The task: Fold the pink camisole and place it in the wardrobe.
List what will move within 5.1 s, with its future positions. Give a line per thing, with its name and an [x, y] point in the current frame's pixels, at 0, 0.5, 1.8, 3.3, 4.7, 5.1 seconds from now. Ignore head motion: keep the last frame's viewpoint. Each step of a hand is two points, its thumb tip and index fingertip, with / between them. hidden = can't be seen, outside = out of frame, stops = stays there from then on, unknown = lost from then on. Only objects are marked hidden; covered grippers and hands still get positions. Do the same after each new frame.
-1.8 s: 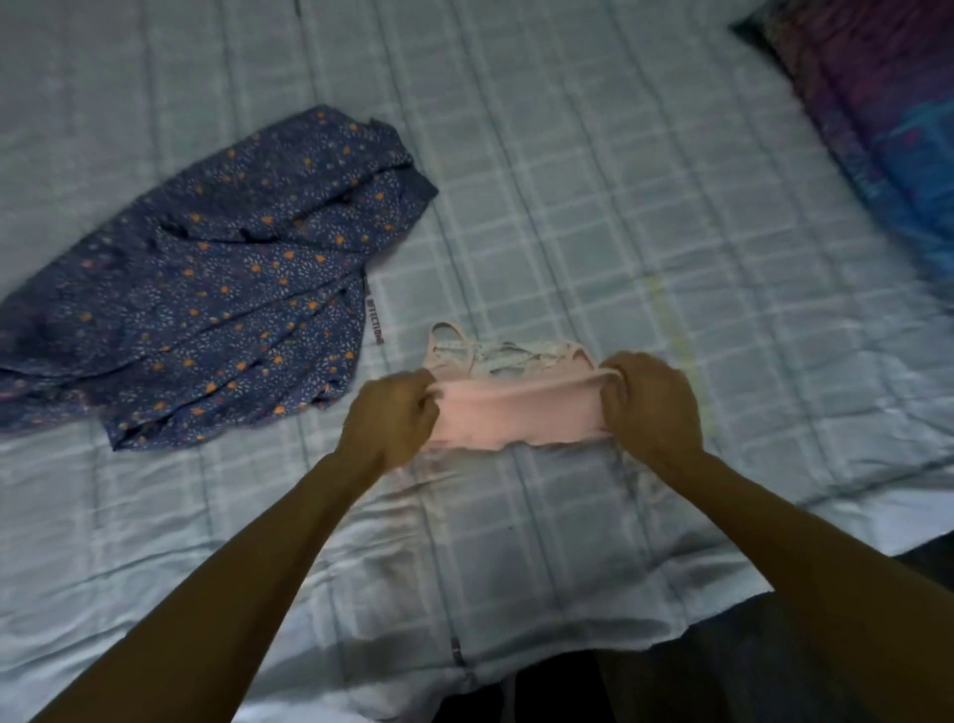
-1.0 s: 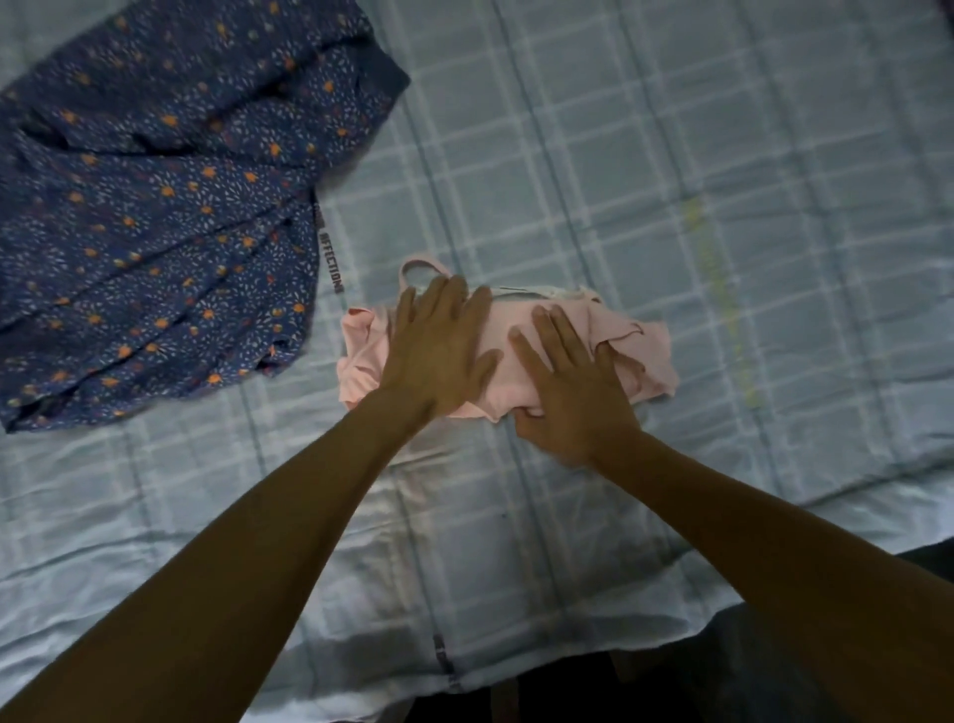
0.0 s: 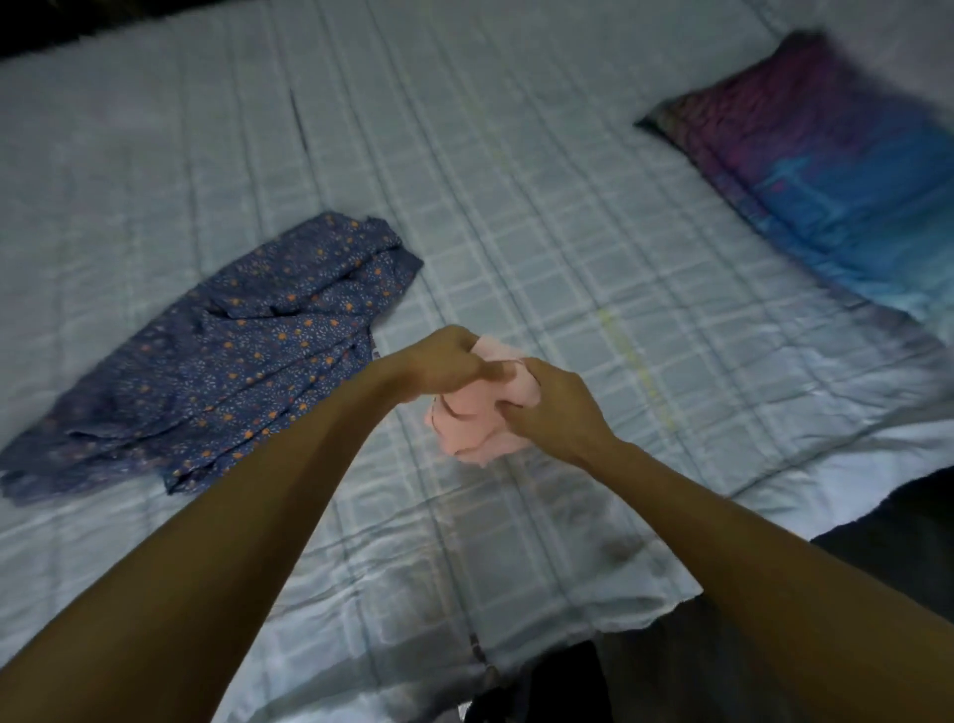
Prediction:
pink camisole: [481, 405] [437, 385] hidden hidden hidden hidden
left hand: [515, 368]/[506, 374] [422, 403]/[405, 257] unknown
right hand: [493, 400]/[501, 363] [445, 344]/[428, 307] unknown

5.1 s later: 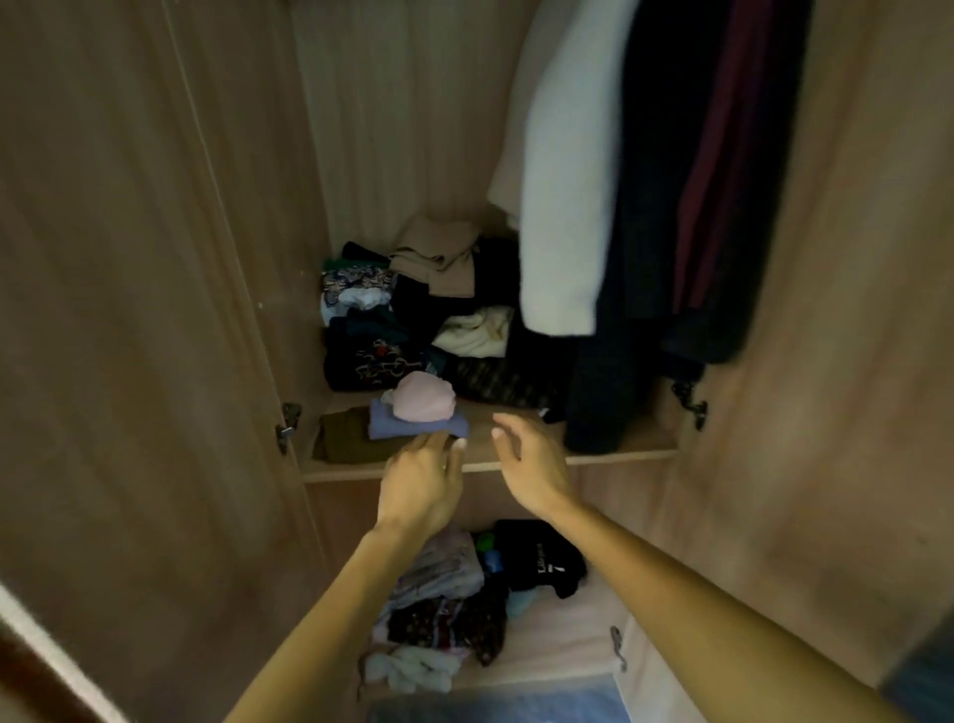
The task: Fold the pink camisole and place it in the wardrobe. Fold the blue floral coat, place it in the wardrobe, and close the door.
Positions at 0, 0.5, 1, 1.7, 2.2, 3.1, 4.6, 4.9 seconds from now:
left hand: [458, 442]/[453, 442] [799, 609]/[770, 576] unknown
right hand: [497, 429]/[494, 414] [884, 636]/[851, 591] unknown

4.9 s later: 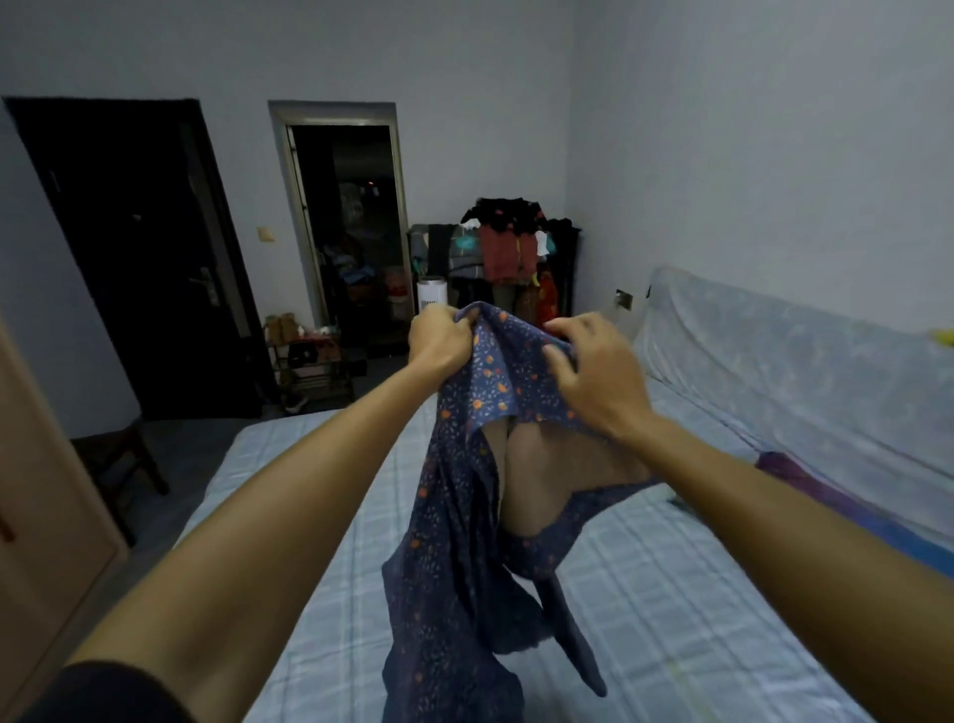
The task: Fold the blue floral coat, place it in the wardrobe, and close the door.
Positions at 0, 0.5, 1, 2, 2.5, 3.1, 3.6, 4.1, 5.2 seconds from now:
blue floral coat: [484, 484] [460, 533] [528, 515] [537, 551] [543, 665] [537, 684] [513, 681] [394, 661] [346, 520]
left hand: [471, 306]/[461, 341] [468, 327]/[461, 352] [527, 461]/[491, 448] [466, 407]/[458, 399] outside outside [447, 710]/[464, 682] [292, 496]/[319, 477] [266, 266]/[284, 241]
right hand: [548, 349]/[552, 330] [480, 382]/[478, 384] [521, 284]/[511, 298] [595, 362]/[587, 356] outside outside [512, 648]/[499, 650] [339, 528]/[312, 529] [334, 346]/[352, 381]

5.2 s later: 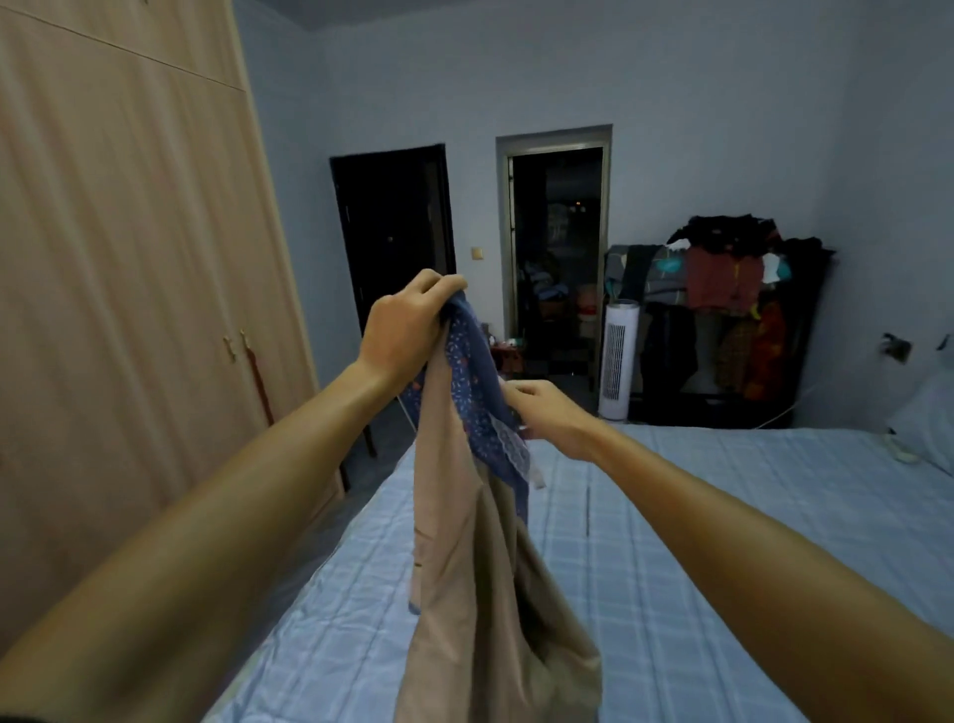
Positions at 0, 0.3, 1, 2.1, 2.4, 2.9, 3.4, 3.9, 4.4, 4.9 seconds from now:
blue floral coat: [477, 537] [509, 558] [588, 587] outside outside hidden outside [670, 701] outside outside
left hand: [440, 303]/[458, 281] [472, 313]/[494, 290] [518, 324]/[538, 297] outside outside outside [743, 424]/[695, 515] [633, 535]/[610, 537] outside [469, 701]/[458, 686]
right hand: [487, 377]/[500, 411] [499, 444]/[505, 434] [595, 503]/[597, 504] outside outside unknown

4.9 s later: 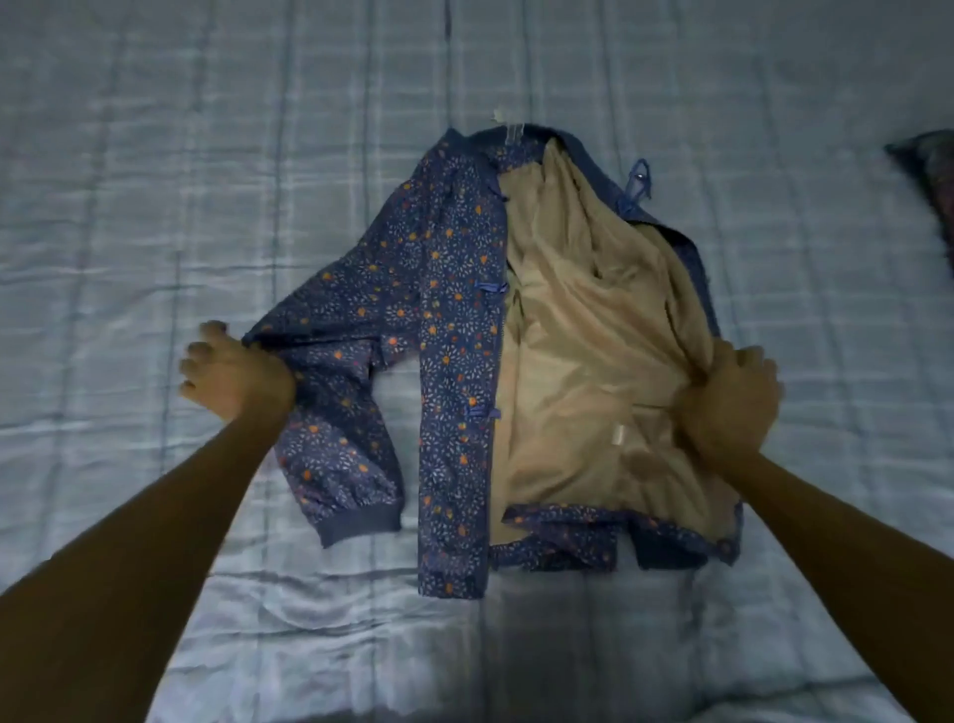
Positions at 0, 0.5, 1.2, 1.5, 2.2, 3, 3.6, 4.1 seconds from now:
blue floral coat: [514, 365] [534, 361] [553, 377] [540, 382] [539, 385] [539, 368] [521, 350] [520, 314]
left hand: [247, 352]/[223, 335] [522, 511]/[507, 461] [384, 437]/[367, 429] [518, 470]/[496, 516] [643, 360]/[611, 318] [529, 314]/[494, 290] [497, 248]/[478, 225] [468, 176]/[434, 154]
right hand: [712, 387]/[717, 363] [657, 425]/[661, 433] [801, 463]/[811, 445] [595, 504]/[602, 501] [622, 501]/[645, 458] [730, 416]/[719, 463] [619, 430]/[640, 412] [603, 199]/[606, 186]

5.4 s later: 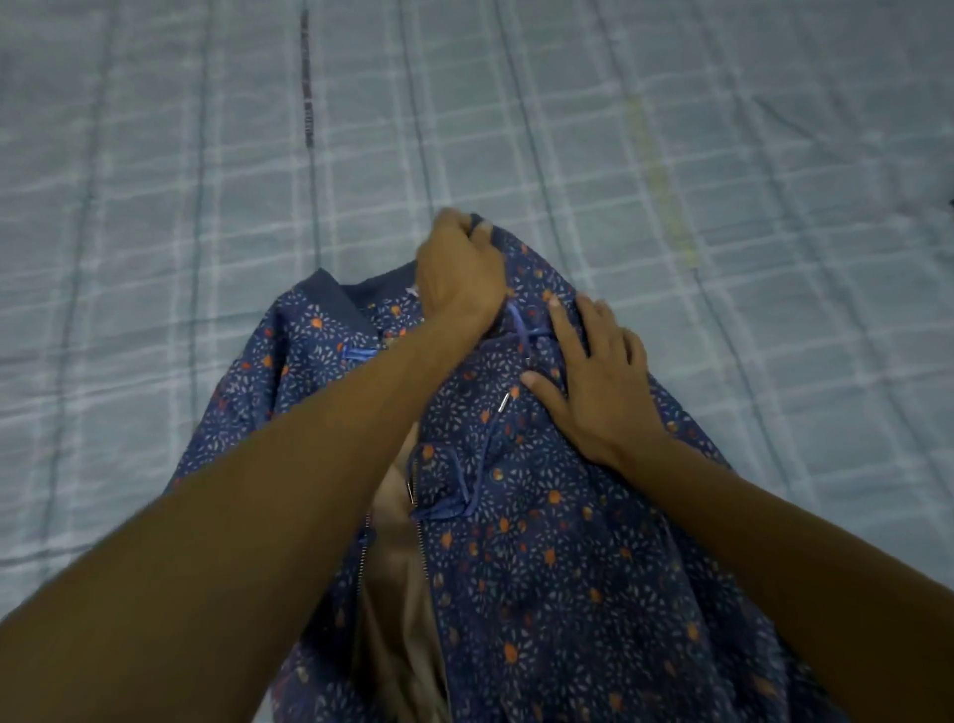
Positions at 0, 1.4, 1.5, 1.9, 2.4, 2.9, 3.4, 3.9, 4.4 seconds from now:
blue floral coat: [470, 507] outside [518, 713] outside outside outside outside outside outside
left hand: [471, 219]/[474, 229] outside outside outside outside outside outside outside outside/[371, 670]
right hand: [527, 369]/[556, 300] outside outside outside outside outside outside outside outside

